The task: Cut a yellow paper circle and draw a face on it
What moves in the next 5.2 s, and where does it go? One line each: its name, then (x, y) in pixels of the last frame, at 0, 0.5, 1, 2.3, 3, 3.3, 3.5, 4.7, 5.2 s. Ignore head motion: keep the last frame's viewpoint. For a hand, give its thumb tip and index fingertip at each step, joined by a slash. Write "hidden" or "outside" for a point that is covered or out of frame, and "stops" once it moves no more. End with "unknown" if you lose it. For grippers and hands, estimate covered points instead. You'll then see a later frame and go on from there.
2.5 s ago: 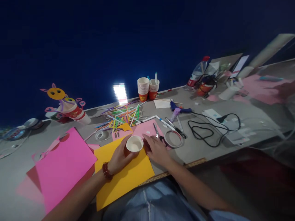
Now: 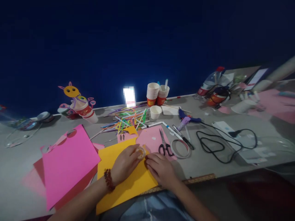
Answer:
black pen: (183, 138) (183, 138) (183, 138) (183, 138) (184, 137) (185, 136) (187, 150) hidden (163, 145)
black pen cap: hidden hidden hidden hidden hidden hidden hidden (126, 155) (114, 138)
left hand: (140, 158)/(143, 155) (142, 157)/(144, 155) (137, 160)/(140, 151) (138, 156)/(142, 154) (138, 157)/(141, 155) (138, 157)/(142, 153) (140, 163)/(140, 151) (126, 155)/(122, 166) (140, 158)/(143, 150)
right hand: (149, 164)/(145, 163) (152, 161)/(146, 159) (153, 159)/(147, 157) (154, 162)/(143, 154) (186, 138)/(185, 140) (186, 138)/(188, 139) (180, 152)/(180, 152) unknown

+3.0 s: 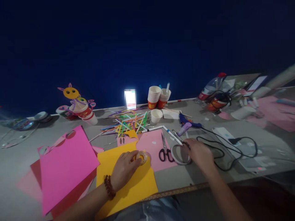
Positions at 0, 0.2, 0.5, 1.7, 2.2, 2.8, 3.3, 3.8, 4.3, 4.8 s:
black pen: (183, 142) (185, 142) (187, 158) hidden (164, 151) (157, 149) (157, 151) (160, 165) (161, 174) (154, 176)
black pen cap: hidden hidden hidden (126, 161) (114, 143) stops
left hand: (138, 162)/(140, 160) (138, 163)/(142, 158) (140, 169)/(140, 157) (126, 162)/(121, 173) (140, 164)/(143, 156) (142, 162)/(141, 157) stops
right hand: (185, 144)/(185, 145) (186, 143)/(188, 145) (180, 159)/(181, 160) unknown

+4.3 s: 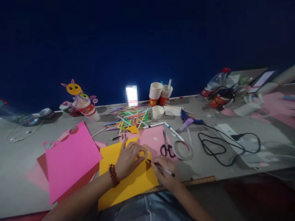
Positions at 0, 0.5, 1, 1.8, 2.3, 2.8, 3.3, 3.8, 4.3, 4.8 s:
black pen: (162, 168) (155, 169) (161, 160) (154, 162) (155, 161) (149, 135) (137, 136) (135, 137) (145, 136) (154, 140)
left hand: (144, 156)/(144, 151) (144, 156)/(143, 152) (144, 156)/(143, 152) (142, 156)/(144, 151) (142, 162)/(146, 155) (147, 167)/(147, 155) (148, 169)/(147, 155) (146, 168)/(146, 154) (147, 168)/(146, 155) (142, 166)/(147, 154)
right hand: (153, 163)/(152, 166) (148, 164)/(146, 167) (153, 158)/(153, 163) (150, 154)/(143, 148) (150, 154)/(143, 148) (144, 138)/(140, 139) (136, 141)/(137, 142) (135, 143)/(138, 143) (143, 139)/(143, 141) (150, 142)/(151, 145)

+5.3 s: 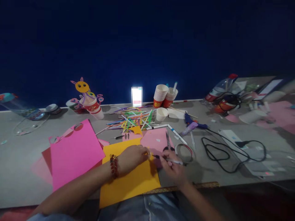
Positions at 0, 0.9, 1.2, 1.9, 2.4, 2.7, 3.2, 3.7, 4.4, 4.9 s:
black pen: (169, 160) (142, 173) (141, 174) (149, 176) (169, 144) (144, 135) (137, 141) (134, 143) (140, 138) (164, 158)
left hand: (147, 156)/(148, 156) (142, 155)/(146, 159) (142, 156)/(145, 160) (143, 156)/(144, 159) (148, 157)/(148, 156) (143, 160)/(148, 156) (136, 165)/(148, 154) (136, 166)/(148, 155) (136, 165)/(149, 154) (144, 161)/(148, 156)
right hand: (162, 156)/(160, 160) (139, 166)/(137, 166) (138, 167)/(138, 169) (148, 170)/(147, 179) (161, 143)/(162, 144) (142, 138)/(141, 140) (137, 144)/(139, 148) (135, 147)/(137, 150) (141, 139)/(140, 140) (157, 156)/(151, 154)

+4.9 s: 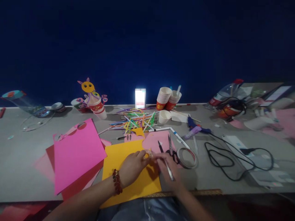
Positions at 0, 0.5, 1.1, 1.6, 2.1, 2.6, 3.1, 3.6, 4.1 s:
small clear tape roll: (148, 155) (130, 137) (108, 136) (114, 133) stops
black pen: (166, 161) (160, 172) (161, 171) (162, 173) (173, 148) (167, 138) (158, 138) (155, 146) (152, 148)
black pen cap: (121, 138) (121, 138) (121, 138) (121, 138) (121, 138) (122, 138) (123, 137) (124, 136) (138, 143)
left hand: (145, 163)/(149, 158) (126, 142)/(130, 142) (106, 137)/(106, 138) (118, 137)/(119, 136) (134, 161)/(133, 143) (133, 153)/(131, 139) (121, 133)/(123, 135) (121, 138)/(122, 139) (133, 145)/(136, 144)
right hand: (158, 159)/(152, 156) (158, 171)/(151, 164) (159, 171)/(152, 163) (159, 172)/(153, 162) (177, 151)/(170, 138) (170, 141)/(160, 131) (162, 140)/(157, 136) (160, 148)/(154, 144) (157, 152)/(150, 145)

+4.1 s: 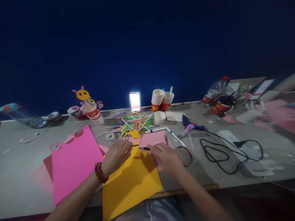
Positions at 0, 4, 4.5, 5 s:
black pen: (149, 149) (157, 129) stops
large yellow paper sheet: (130, 179) (128, 166) (131, 164) (133, 163)
left hand: (130, 148)/(133, 147) (121, 140)/(122, 138) (122, 138)/(123, 134) (125, 136)/(127, 133)

